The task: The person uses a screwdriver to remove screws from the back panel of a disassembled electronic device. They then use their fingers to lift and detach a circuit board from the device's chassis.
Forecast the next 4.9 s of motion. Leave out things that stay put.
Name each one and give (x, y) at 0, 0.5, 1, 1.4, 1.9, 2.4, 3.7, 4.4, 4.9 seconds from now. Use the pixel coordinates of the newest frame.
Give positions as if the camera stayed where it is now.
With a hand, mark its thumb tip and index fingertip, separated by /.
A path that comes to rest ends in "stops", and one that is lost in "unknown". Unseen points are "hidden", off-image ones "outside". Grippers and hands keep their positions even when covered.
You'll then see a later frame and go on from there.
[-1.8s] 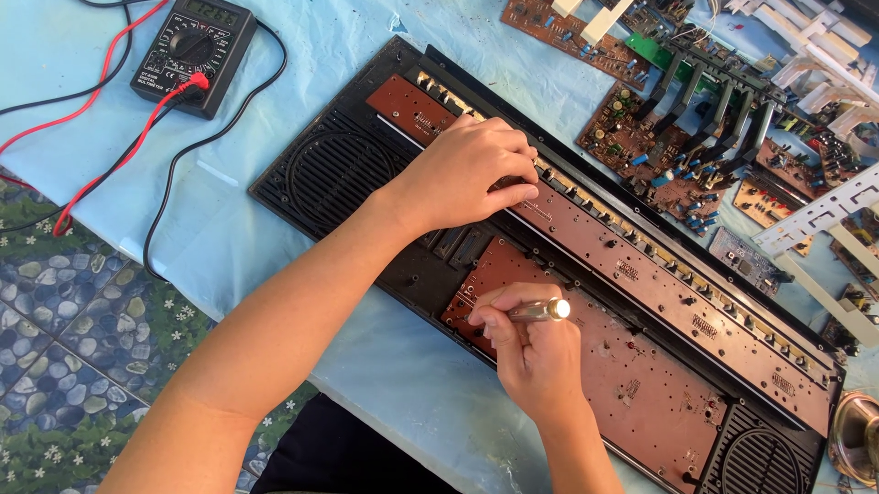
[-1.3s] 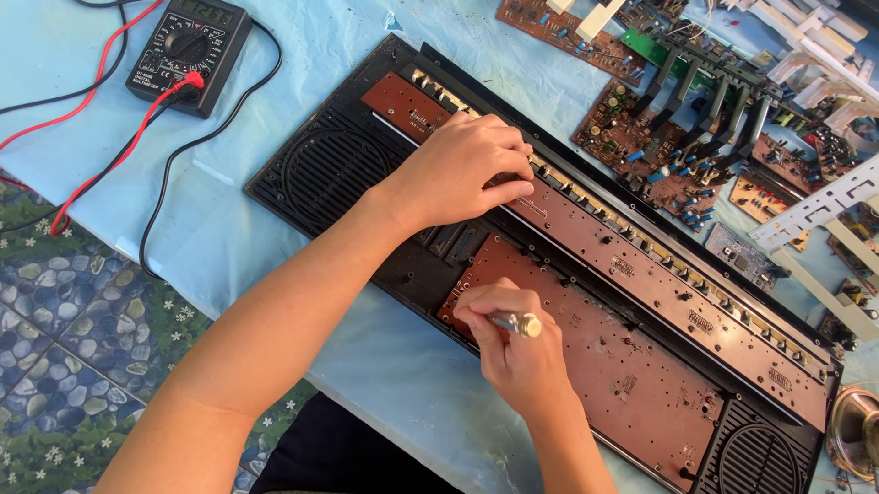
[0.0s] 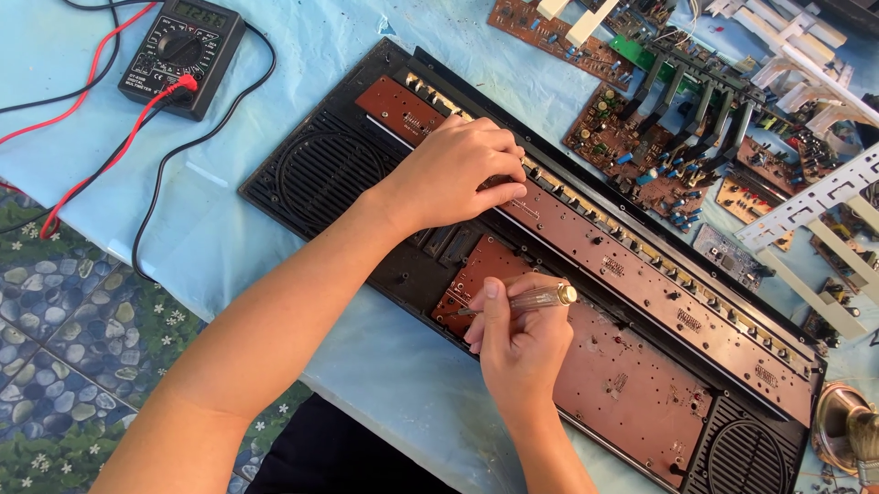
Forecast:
clear-handled screwdriver with brass cap: (522, 302) (532, 299) (531, 294) (527, 294) (531, 294) (530, 292) (521, 319) (530, 330) (516, 325)
right hand: (494, 282)/(496, 302) (508, 280)/(512, 290) (509, 278)/(515, 285) (503, 280)/(510, 287) (508, 280)/(513, 288) (508, 280)/(514, 286) (500, 301)/(504, 301) (505, 311)/(510, 313) (495, 304)/(497, 308)

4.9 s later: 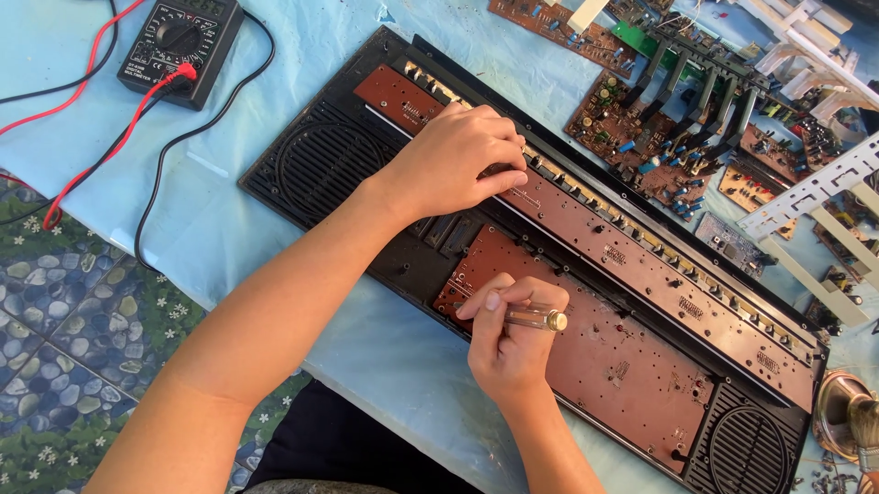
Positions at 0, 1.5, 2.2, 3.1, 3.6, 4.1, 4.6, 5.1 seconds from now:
clear-handled screwdriver with brass cap: (518, 314) (521, 306) (520, 310) (524, 306) (524, 306) (572, 311) (699, 336) (715, 335)
left hand: (525, 175)/(517, 176) (525, 176)/(517, 176) (525, 176)/(517, 174) (525, 177)/(518, 176) (526, 178)/(518, 175) (525, 182)/(518, 176) (564, 235)/(576, 247) (586, 278)/(581, 276)
right hand: (497, 293)/(499, 297) (499, 289)/(502, 291) (499, 289)/(502, 293) (500, 288)/(501, 289) (501, 289)/(505, 291) (557, 287)/(563, 297) (706, 318)/(711, 318) (732, 321)/(740, 319)

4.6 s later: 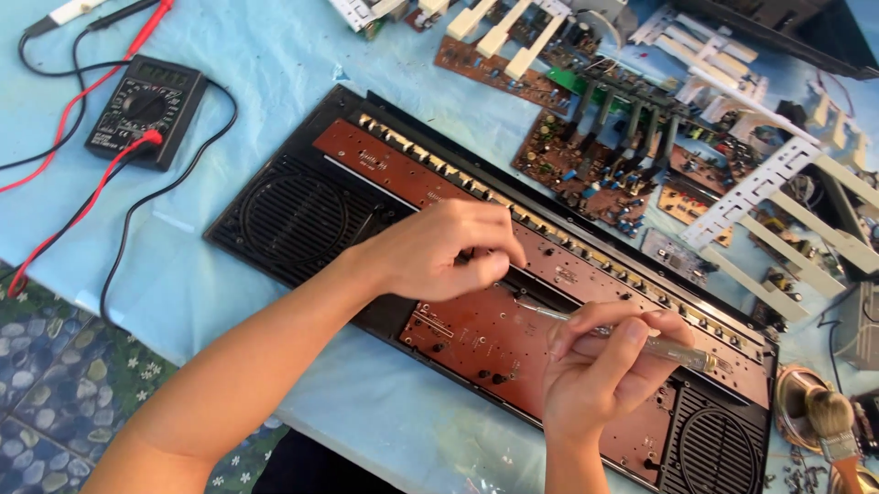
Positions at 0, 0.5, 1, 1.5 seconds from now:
clear-handled screwdriver with brass cap: (632, 339) (649, 337) (652, 338) (643, 333)
left hand: (504, 259)/(519, 268) (532, 295)/(528, 294) (527, 272)/(515, 270) (683, 151)/(784, 25)
right hand: (636, 322)/(640, 321) (662, 322)/(667, 320) (670, 321)/(667, 323) (649, 317)/(647, 321)

